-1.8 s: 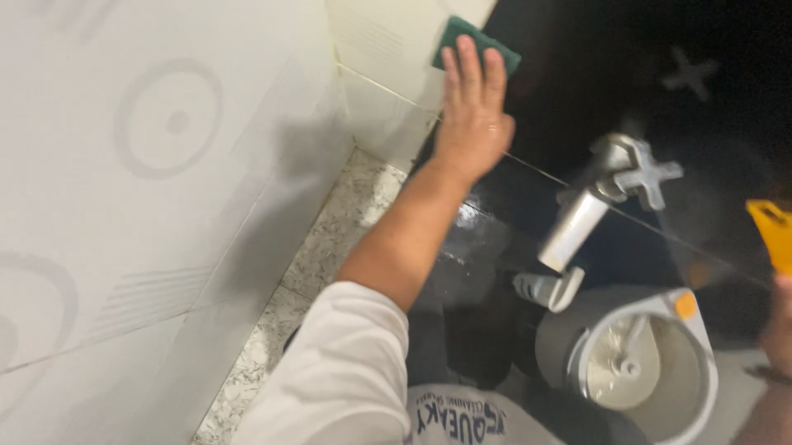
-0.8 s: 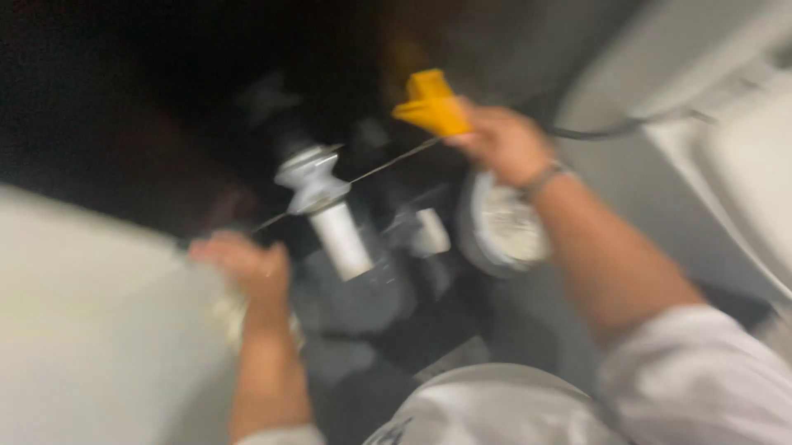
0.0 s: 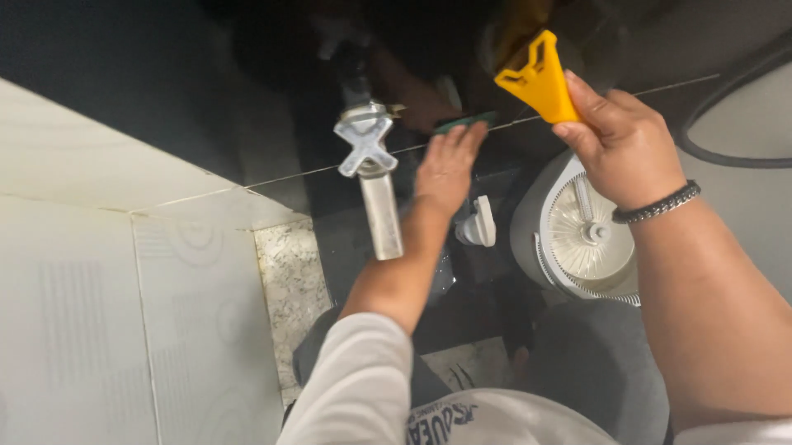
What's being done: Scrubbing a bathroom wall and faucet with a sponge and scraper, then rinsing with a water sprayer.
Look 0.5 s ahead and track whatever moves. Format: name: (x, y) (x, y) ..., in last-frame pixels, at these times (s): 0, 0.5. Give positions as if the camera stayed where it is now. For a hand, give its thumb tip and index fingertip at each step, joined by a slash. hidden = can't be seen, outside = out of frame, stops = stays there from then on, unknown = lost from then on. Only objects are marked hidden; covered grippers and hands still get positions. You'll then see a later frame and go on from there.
green scouring sponge: (465, 124) (234, 144)
yellow plastic scraper: (541, 82) (518, 84)
left hand: (452, 154)/(468, 122) (291, 162)/(239, 136)
right hand: (556, 128)/(568, 76) (533, 134)/(539, 79)

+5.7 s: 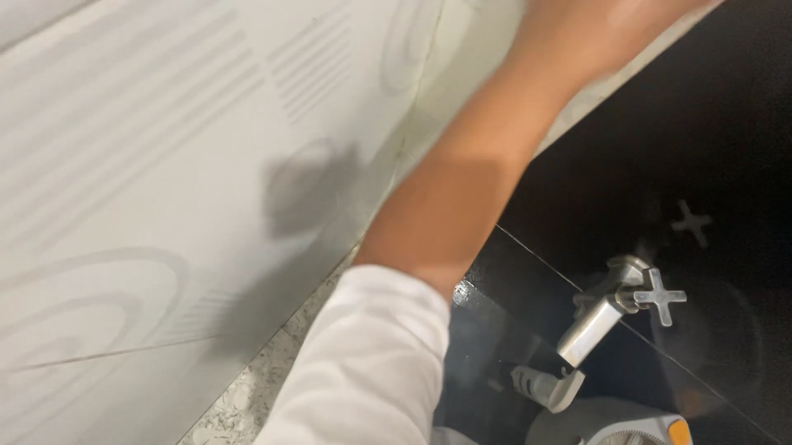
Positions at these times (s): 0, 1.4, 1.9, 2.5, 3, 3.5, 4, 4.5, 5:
green scouring sponge: hidden (428, 10) (432, 104) (422, 128) (417, 134) (408, 134) (424, 143) (424, 145) (412, 148)
yellow plastic scraper: hidden hidden hidden (604, 125) (468, 102) (457, 68) (426, 86) (499, 173) (424, 133)

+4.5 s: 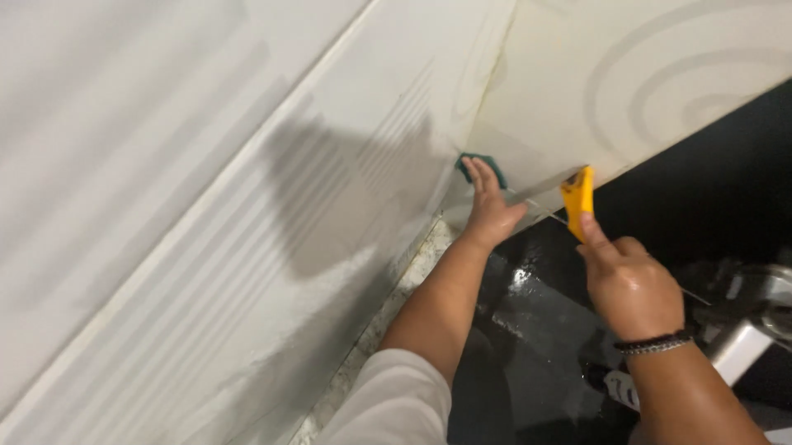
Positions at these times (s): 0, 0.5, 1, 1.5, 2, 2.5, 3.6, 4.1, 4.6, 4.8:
green scouring sponge: (480, 171) (465, 173) (459, 189) (469, 201) (474, 199) hidden (482, 156) (468, 158) (473, 160) (476, 160)
yellow plastic scraper: (579, 201) (494, 164) (473, 168) (478, 186) (525, 203) (488, 142) (552, 124) (493, 94) (522, 75) (647, 115)
left hand: (527, 202)/(470, 158) (516, 205)/(482, 172) (498, 202)/(483, 183) (507, 211)/(496, 194) (523, 240)/(473, 194) (543, 229)/(518, 188) (530, 210)/(492, 155) (516, 210)/(478, 154) stops
right hand: (573, 243)/(569, 210) (508, 221)/(497, 190) (487, 228)/(481, 198) (479, 226)/(470, 197) (533, 252)/(527, 221) (504, 206)/(506, 190) (566, 178)/(556, 145) (531, 156)/(524, 119) (564, 143)/(559, 105) (656, 170)/(662, 131)

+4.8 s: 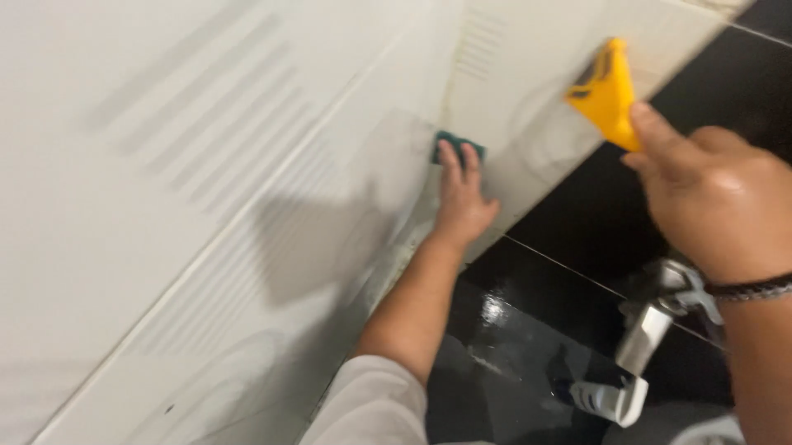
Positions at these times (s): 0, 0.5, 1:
yellow plastic scraper: (608, 96) (543, 17) (499, 5)
right hand: (618, 150)/(624, 112) (578, 88)/(588, 39) (548, 72)/(555, 28)

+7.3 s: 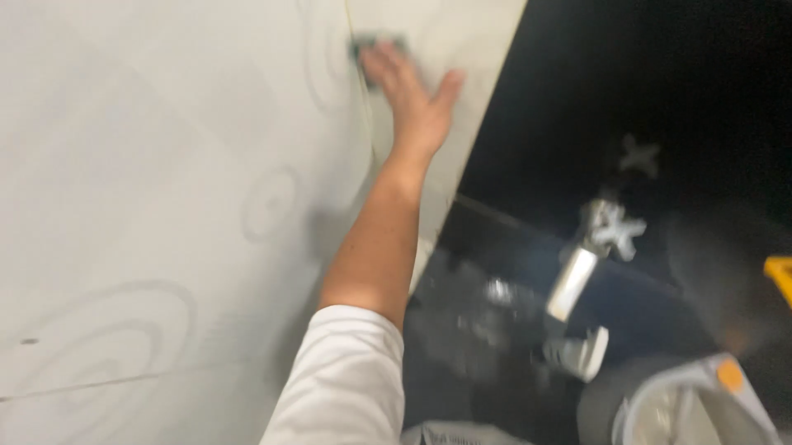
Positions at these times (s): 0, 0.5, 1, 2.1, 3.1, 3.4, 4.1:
green scouring sponge: (377, 59) (427, 88) (486, 150) (598, 322) (575, 349) (582, 309) (618, 313)
yellow plastic scraper: hidden hidden (770, 395) (754, 421) (742, 413) stops
left hand: (454, 70)/(378, 45) (505, 139)/(435, 63) (506, 140)/(481, 126) (598, 427)/(626, 353) (596, 406)/(566, 315) (603, 349)/(574, 282) (649, 364)/(612, 280)

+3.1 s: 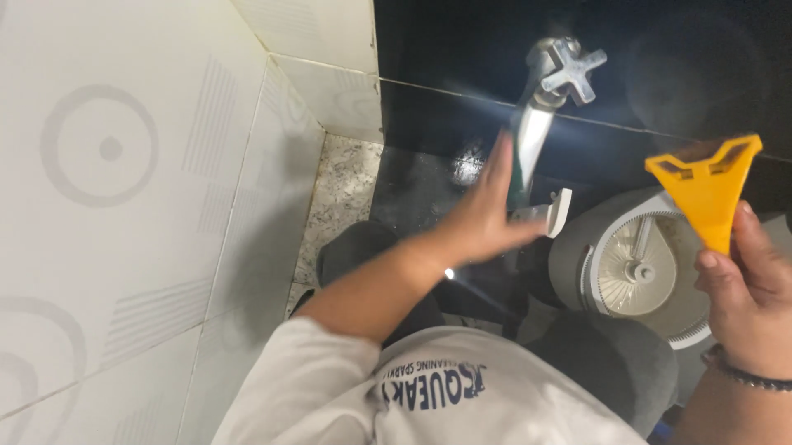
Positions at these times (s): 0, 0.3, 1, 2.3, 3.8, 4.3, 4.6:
green scouring sponge: (516, 173) (524, 123) (565, 115) (563, 122) (494, 98) (531, 117) (542, 108)
yellow plastic scraper: (707, 189) (703, 185) (710, 187) (674, 172) (644, 196) (606, 171) (612, 164)
left hand: (545, 228)/(502, 136) (548, 163)/(514, 94) (601, 165)/(557, 73) (568, 142)/(541, 90) (472, 112)/(506, 76) (522, 135)/(548, 108) (534, 119)/(553, 90)
right hand: (703, 251)/(734, 215) (701, 250)/(731, 212) (716, 248)/(723, 219) (681, 234)/(704, 181) (654, 250)/(675, 208) (618, 228)/(638, 181) (622, 222)/(645, 173)

